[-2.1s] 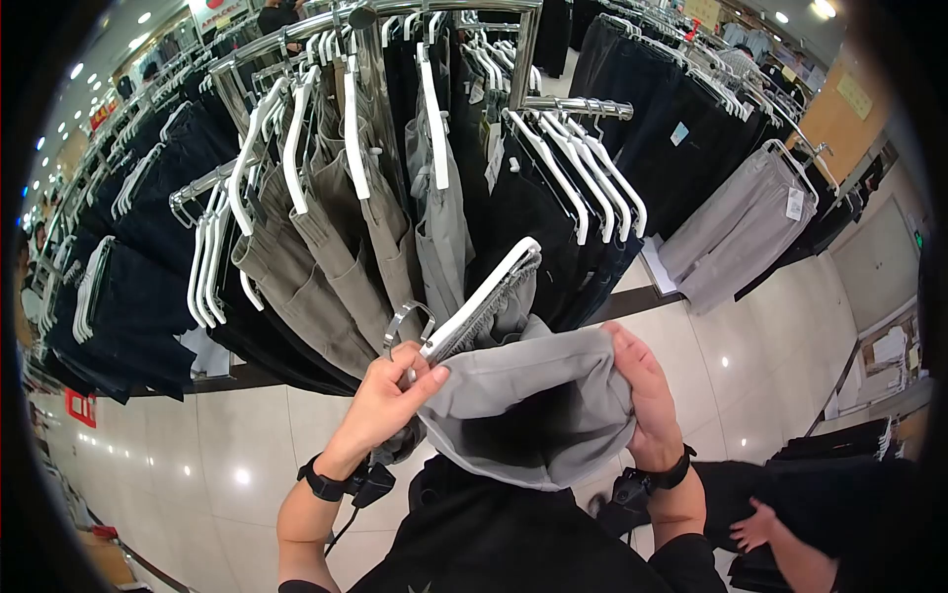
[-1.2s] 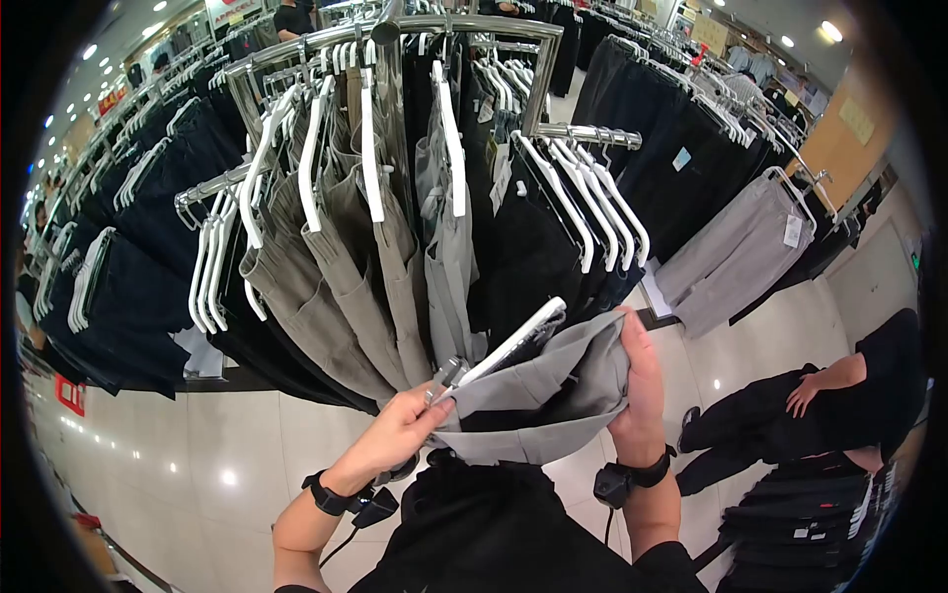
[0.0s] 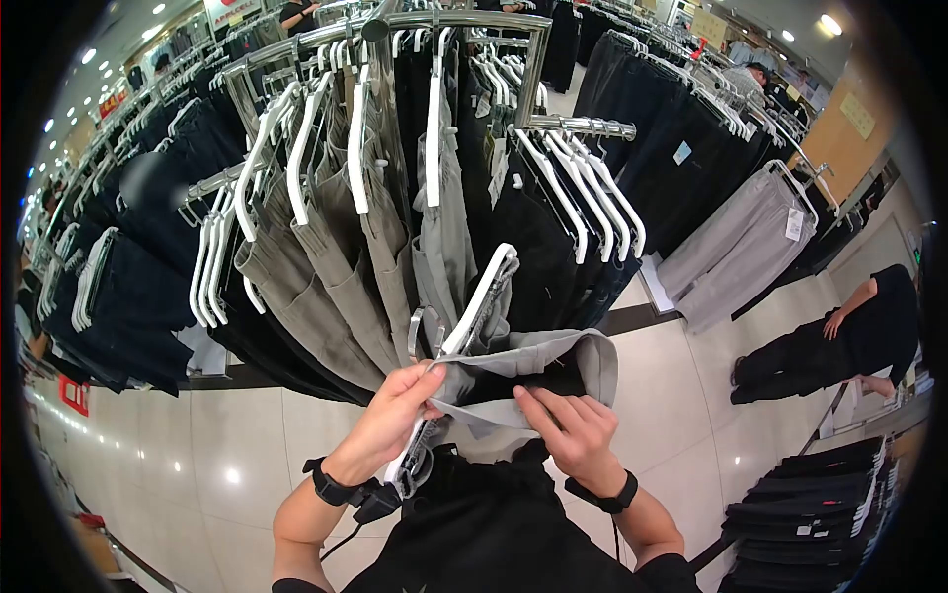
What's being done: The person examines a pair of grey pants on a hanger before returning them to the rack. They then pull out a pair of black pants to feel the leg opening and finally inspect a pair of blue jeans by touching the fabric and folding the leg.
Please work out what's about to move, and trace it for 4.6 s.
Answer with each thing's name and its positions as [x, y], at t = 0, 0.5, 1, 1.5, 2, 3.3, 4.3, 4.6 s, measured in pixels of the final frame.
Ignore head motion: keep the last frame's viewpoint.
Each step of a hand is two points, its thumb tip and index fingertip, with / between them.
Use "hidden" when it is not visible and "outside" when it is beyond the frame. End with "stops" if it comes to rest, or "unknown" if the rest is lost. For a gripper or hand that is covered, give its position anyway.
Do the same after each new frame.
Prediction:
grey pants on white hanger: [492, 371] [502, 372] [491, 378] [502, 418] [518, 420] [515, 390] [533, 436] [563, 433]
left hand: [439, 363]/[435, 392] [451, 364]/[446, 392] [446, 374]/[453, 393] [459, 406]/[455, 427] [471, 416]/[447, 435] [473, 426]/[448, 422] [480, 466]/[458, 439] [502, 442]/[483, 408]
right hand: [543, 413]/[524, 389] [547, 418]/[552, 421] [534, 442]/[549, 431] [546, 413]/[552, 411] [582, 389]/[570, 428] [571, 389]/[576, 390] [604, 415]/[593, 397] [636, 414]/[631, 403]

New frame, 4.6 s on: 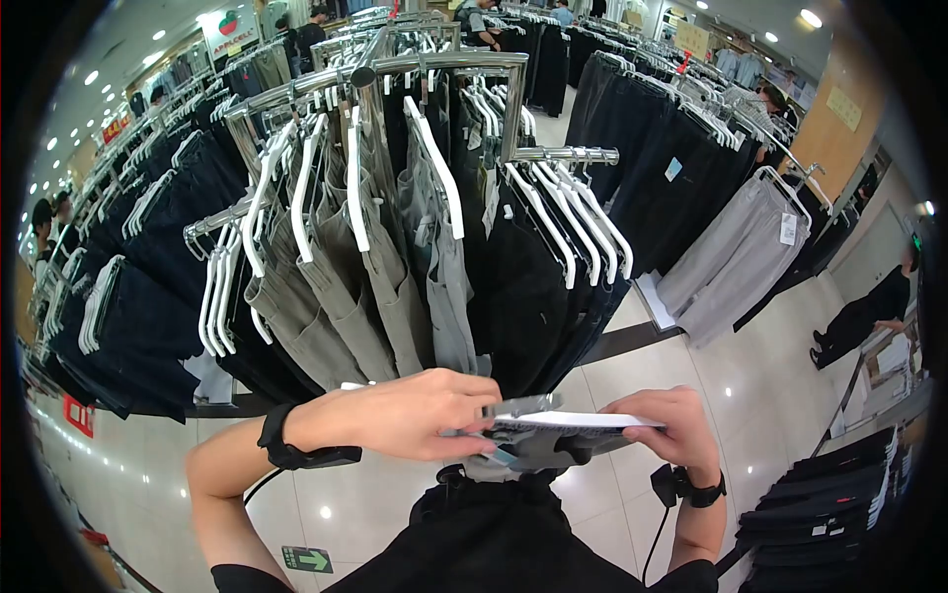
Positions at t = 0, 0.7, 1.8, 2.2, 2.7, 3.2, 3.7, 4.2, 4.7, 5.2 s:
grey pants on white hanger: [541, 445] [612, 362] [496, 273] [489, 288] [483, 296] [464, 299] [428, 169] [428, 169] [428, 169] hidden
black pants on white hanger: [237, 365] [237, 365] [237, 365] [237, 365] [237, 365] [237, 365] [237, 365] [237, 365] [222, 302] [208, 283]
left hand: [488, 455]/[470, 425] [433, 384]/[412, 376] [406, 472]/[399, 471] [406, 468]/[401, 469] [384, 478]/[381, 481] [362, 498]/[360, 502] [278, 465]/[278, 472] [205, 341]/[202, 331] [213, 337]/[215, 323] [180, 339]/[192, 328]
right hand: [618, 428]/[612, 417] [720, 308]/[711, 311] [529, 113]/[541, 122] [520, 136]/[533, 146] [506, 151]/[524, 156] [513, 200]/[531, 170] [353, 418]/[355, 414] [264, 380]/[267, 376] [242, 363]/[249, 350] [219, 330]/[226, 320]

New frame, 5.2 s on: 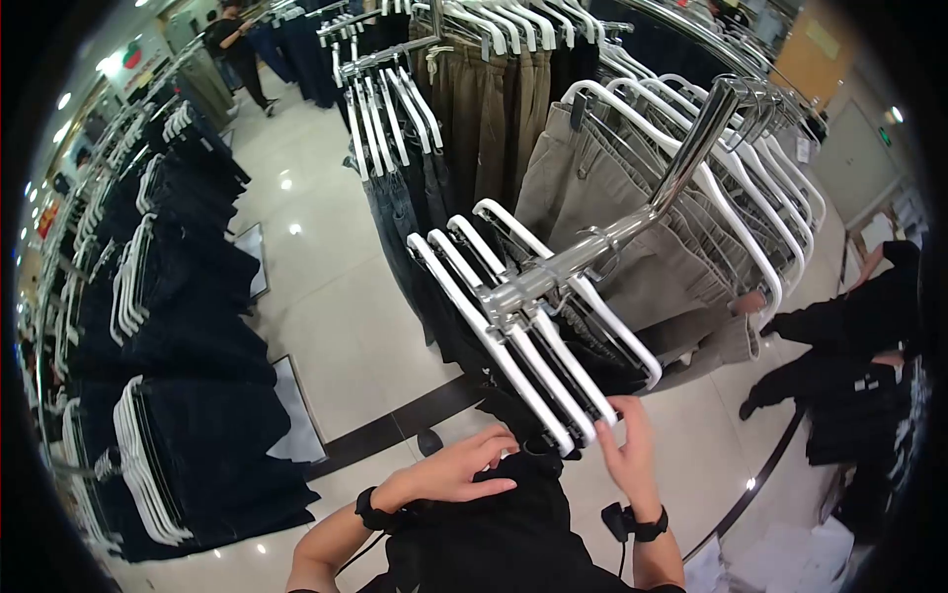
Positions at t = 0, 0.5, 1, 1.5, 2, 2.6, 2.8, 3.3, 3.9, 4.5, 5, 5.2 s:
black pants on white hanger: [481, 371] [440, 357] [437, 345] [440, 334] [457, 330] [418, 334] [388, 321] [376, 293] [375, 266] [394, 298] [297, 276] [314, 279]
left hand: [511, 485]/[518, 454] [387, 451]/[384, 446] [355, 409]/[353, 406] [368, 341]/[366, 331] [414, 275]/[419, 249] [366, 293]/[372, 260] [340, 278]/[351, 242] [360, 267]/[373, 264] [353, 256]/[358, 265] [351, 262]/[361, 261] [312, 293]/[313, 287] [269, 314]/[290, 293]
right hand: [600, 423]/[608, 404] [530, 417]/[540, 395] [512, 381]/[514, 364] [508, 376]/[518, 363] [515, 371]/[527, 360] [497, 381]/[512, 373] [460, 380]/[473, 373] [367, 283]/[358, 262] [324, 184]/[337, 172] [339, 280]/[364, 301] [290, 304]/[296, 304] [294, 314]/[300, 306]

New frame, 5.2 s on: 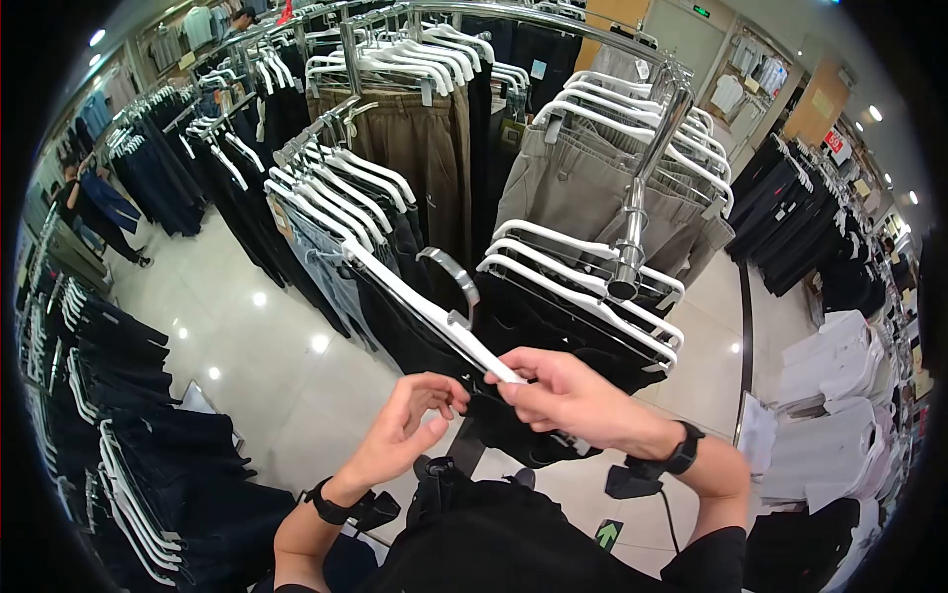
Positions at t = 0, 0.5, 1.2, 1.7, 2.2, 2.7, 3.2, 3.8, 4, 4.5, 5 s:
black pants on white hanger: [444, 363] [462, 366] [444, 432] [456, 477] [507, 458] [543, 405] [545, 371] [550, 399] [546, 447] [540, 491] [534, 500]
left hand: [448, 420]/[450, 386] [461, 367]/[452, 364] [408, 420]/[408, 422] [421, 469]/[419, 456] [432, 437]/[429, 428] [365, 339]/[355, 303] [433, 330]/[430, 312] [409, 367]/[381, 302] [427, 426]/[432, 382] [432, 531]/[427, 519] [437, 548]/[422, 536]
right hand: [502, 391]/[486, 385] [453, 428]/[443, 387] [532, 372]/[529, 321] [536, 429]/[524, 408] [582, 435]/[582, 426] [682, 369]/[674, 371] [725, 345]/[714, 348] [701, 405]/[696, 400] [660, 461]/[662, 452] [624, 542]/[622, 533] [621, 545]/[618, 538]

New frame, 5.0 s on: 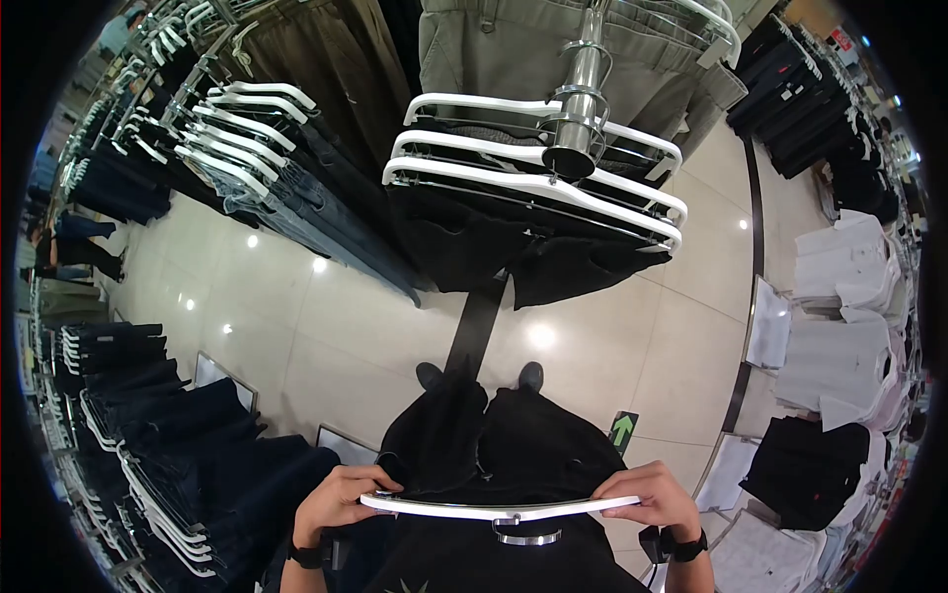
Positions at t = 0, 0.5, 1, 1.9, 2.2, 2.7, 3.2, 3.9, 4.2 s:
black pants on white hanger: [496, 452] [494, 443] [501, 443] [512, 450] [470, 514] [423, 510] [360, 449] [412, 363] [434, 358]
left hand: [394, 513]/[377, 500] [394, 512]/[379, 499] [398, 505]/[387, 492] [377, 468]/[353, 452] [308, 536]/[293, 485] [274, 540]/[278, 490] [274, 511]/[271, 484] [427, 483]/[394, 460] [517, 511]/[473, 485]
right hand: [603, 512]/[601, 501] [602, 510]/[600, 499] [606, 505]/[602, 494] [633, 478]/[632, 464] [624, 517]/[627, 501] [575, 410]/[572, 374] [453, 446]/[436, 412] [364, 434]/[359, 377] [416, 480]/[395, 423]

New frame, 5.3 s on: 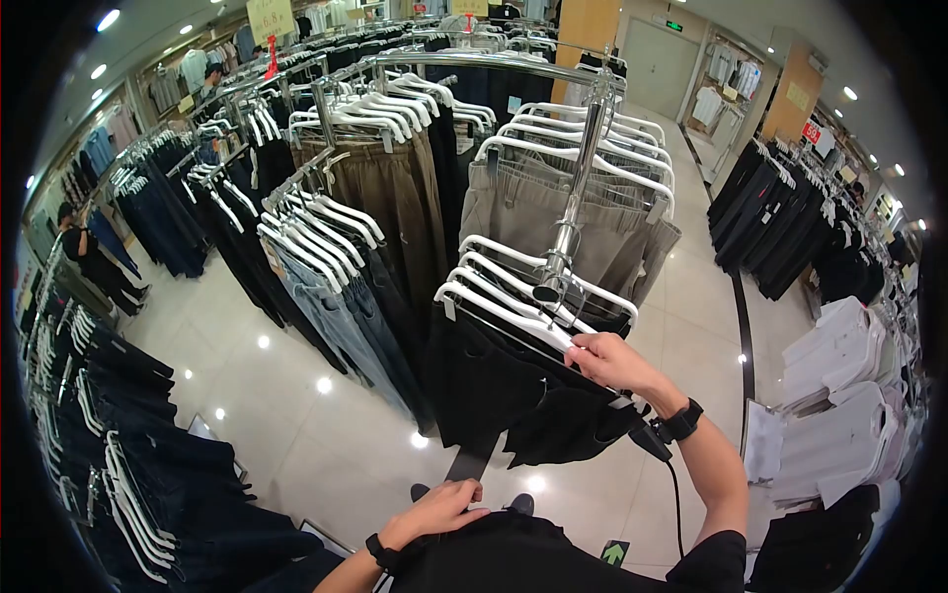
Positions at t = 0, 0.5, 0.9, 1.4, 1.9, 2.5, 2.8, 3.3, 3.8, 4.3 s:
black pants on white hanger: [518, 397] [519, 389] [521, 383] [514, 384] [507, 394] [513, 400] [529, 406] [521, 404] [499, 395] [494, 393]
left hand: [487, 511]/[477, 496] [480, 507]/[469, 495] [483, 506]/[473, 497] [484, 505]/[473, 498] [488, 506]/[476, 501] [484, 508]/[470, 503] [480, 503]/[465, 492] [489, 470]/[486, 454] [475, 401]/[479, 405] [433, 438]/[447, 431]
right hand: [572, 352]/[574, 367] [558, 343]/[563, 358] [563, 345]/[566, 353] [607, 396]/[625, 360] [570, 430]/[585, 408] [537, 451]/[543, 443] [525, 447]/[520, 445] [522, 422]/[511, 420] [479, 476]/[491, 455] [502, 433]/[495, 422]

